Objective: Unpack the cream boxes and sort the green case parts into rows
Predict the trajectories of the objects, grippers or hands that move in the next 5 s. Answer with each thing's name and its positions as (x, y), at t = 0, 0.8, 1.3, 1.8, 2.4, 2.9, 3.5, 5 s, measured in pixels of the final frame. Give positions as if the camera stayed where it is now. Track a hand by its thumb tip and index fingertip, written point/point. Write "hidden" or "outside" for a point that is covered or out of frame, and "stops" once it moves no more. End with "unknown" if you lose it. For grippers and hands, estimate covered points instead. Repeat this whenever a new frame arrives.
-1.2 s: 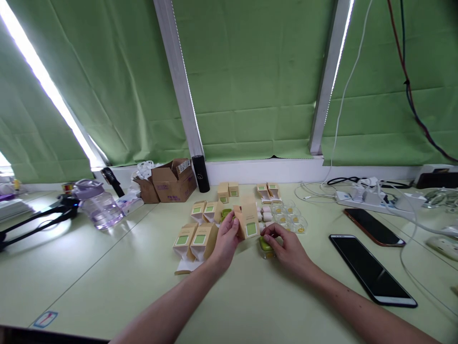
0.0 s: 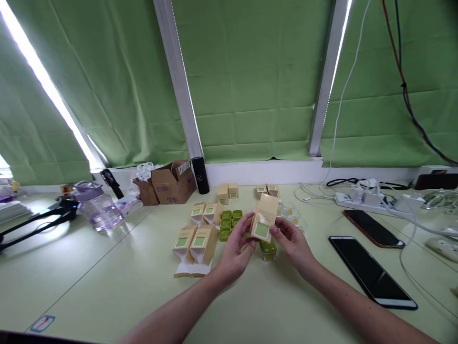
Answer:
cream carton with green label: (265, 219) (263, 220) (262, 221) (264, 219) (265, 219) (266, 225) (267, 228) (246, 206)
left hand: (258, 240)/(255, 214) (257, 238)/(254, 215) (255, 247)/(255, 216) (257, 241)/(253, 222) (250, 236)/(255, 223) (262, 243)/(252, 218) (255, 232)/(259, 238) (235, 218)/(238, 220)

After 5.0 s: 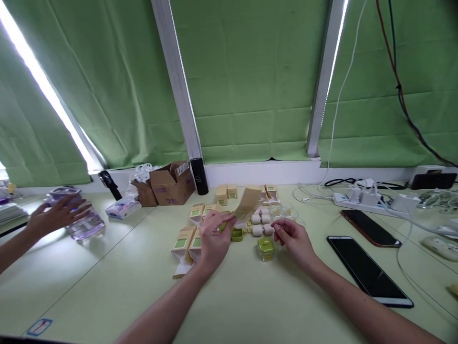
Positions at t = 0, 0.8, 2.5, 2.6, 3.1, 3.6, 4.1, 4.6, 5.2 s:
cream carton with green label: (244, 206) (245, 209) hidden (251, 193) stops
green case cap with yellow loop: (266, 245) (266, 245) (266, 245) (266, 245) (266, 245) (266, 245) (266, 244) (262, 229) (265, 227)
clear plastic case base: (266, 255) (266, 255) (266, 255) (266, 255) (266, 255) (266, 255) (267, 255) (267, 238) (269, 234)
left hand: (234, 219)/(236, 220) (228, 214)/(234, 210) unknown
right hand: (273, 224)/(271, 229) (269, 232)/(269, 236) (270, 229)/(271, 234) (271, 229)/(271, 234) (271, 229)/(271, 233) (271, 234)/(269, 235) (271, 237)/(266, 237) (270, 231)/(265, 226) (276, 227)/(268, 230)

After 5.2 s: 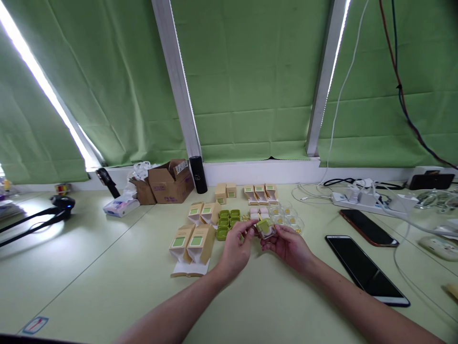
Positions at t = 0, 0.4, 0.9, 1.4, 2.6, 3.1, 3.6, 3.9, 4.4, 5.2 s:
green case cap with yellow loop: (263, 226) (263, 226) (262, 227) (261, 226) (260, 232) (246, 221) (242, 220) (243, 220) (242, 221) (248, 228)
clear plastic case base: (268, 233) (267, 233) (267, 228) (266, 233) (271, 233) (272, 230) (286, 222) (292, 227) (298, 238) (304, 237)
white cylindrical roll: hidden hidden hidden hidden (270, 233) (256, 220) (250, 220) (251, 221) (250, 221) (255, 228)
left hand: (253, 229)/(258, 221) (254, 231)/(259, 221) (253, 228)/(257, 222) (255, 227)/(256, 221) (252, 231)/(254, 234) (241, 216)/(239, 218) (239, 214)/(237, 220) (241, 214)/(238, 220) (242, 216)/(238, 221) (249, 228)/(244, 230)
right hand: (274, 227)/(266, 229) (273, 227)/(266, 231) (271, 228)/(265, 223) (265, 234)/(271, 214) (266, 243)/(266, 217) (271, 240)/(270, 218) (285, 228)/(282, 230) (306, 231)/(300, 233) (316, 239)/(307, 239) (271, 237)/(261, 227)

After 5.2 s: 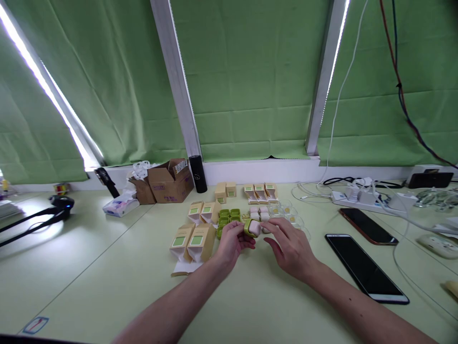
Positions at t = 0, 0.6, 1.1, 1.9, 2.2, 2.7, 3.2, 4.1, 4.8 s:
green case cap with yellow loop: (248, 227) (256, 231) (262, 228) (258, 228) (256, 231) stops
white cylindrical roll: (255, 227) (264, 231) (269, 228) (266, 228) (263, 230) stops
left hand: (249, 227)/(244, 229) (253, 224)/(250, 233) (248, 217)/(244, 222) (259, 230)/(257, 223) (261, 231)/(258, 222) (262, 232)/(261, 223) (260, 235)/(263, 224) (259, 232)/(263, 226) (259, 241)/(262, 221)

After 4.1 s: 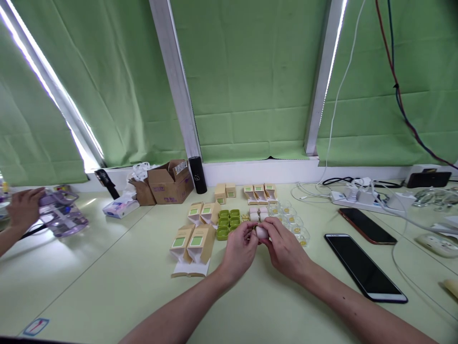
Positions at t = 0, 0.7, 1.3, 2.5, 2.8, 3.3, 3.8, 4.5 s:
green case cap with yellow loop: (255, 230) (255, 231) (256, 234) (257, 229) (255, 229) (257, 228) (258, 228) (245, 218)
white cylindrical roll: (262, 232) (262, 230) (264, 234) (263, 233) (261, 232) (266, 229) (267, 230) (276, 216)
left hand: (258, 232)/(263, 226) (258, 241)/(261, 221) (259, 241)/(259, 231) (257, 234)/(261, 222) (256, 233)/(260, 224) (260, 236)/(261, 222) (266, 237)/(260, 222) (251, 223)/(242, 210)
right hand: (265, 237)/(257, 226) (274, 238)/(255, 229) (262, 238)/(260, 230) (266, 237)/(258, 224) (265, 236)/(256, 224) (266, 234)/(261, 223) (265, 229)/(262, 225) (283, 214)/(274, 212)

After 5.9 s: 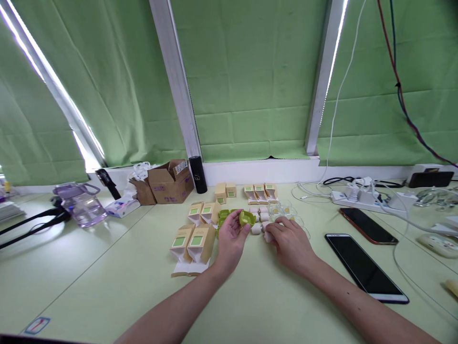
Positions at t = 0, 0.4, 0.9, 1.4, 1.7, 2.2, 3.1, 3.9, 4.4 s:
green case cap with yellow loop: (247, 219) (247, 219) (247, 219) (250, 222) (256, 225) (264, 231) stops
left hand: (252, 224)/(243, 211) (253, 224)/(243, 211) (253, 225)/(244, 212) (256, 230)/(245, 216) (262, 235)/(249, 221) (270, 241)/(257, 234) (261, 234)/(258, 227) (259, 233)/(261, 231) (258, 234)/(259, 236)
right hand: (280, 239)/(272, 241) (279, 238)/(266, 231) (281, 236)/(265, 229) (276, 231)/(266, 221) (266, 237)/(263, 221) (266, 238)/(266, 223) (267, 241)/(267, 224) (266, 243)/(262, 223) (266, 243)/(260, 226)

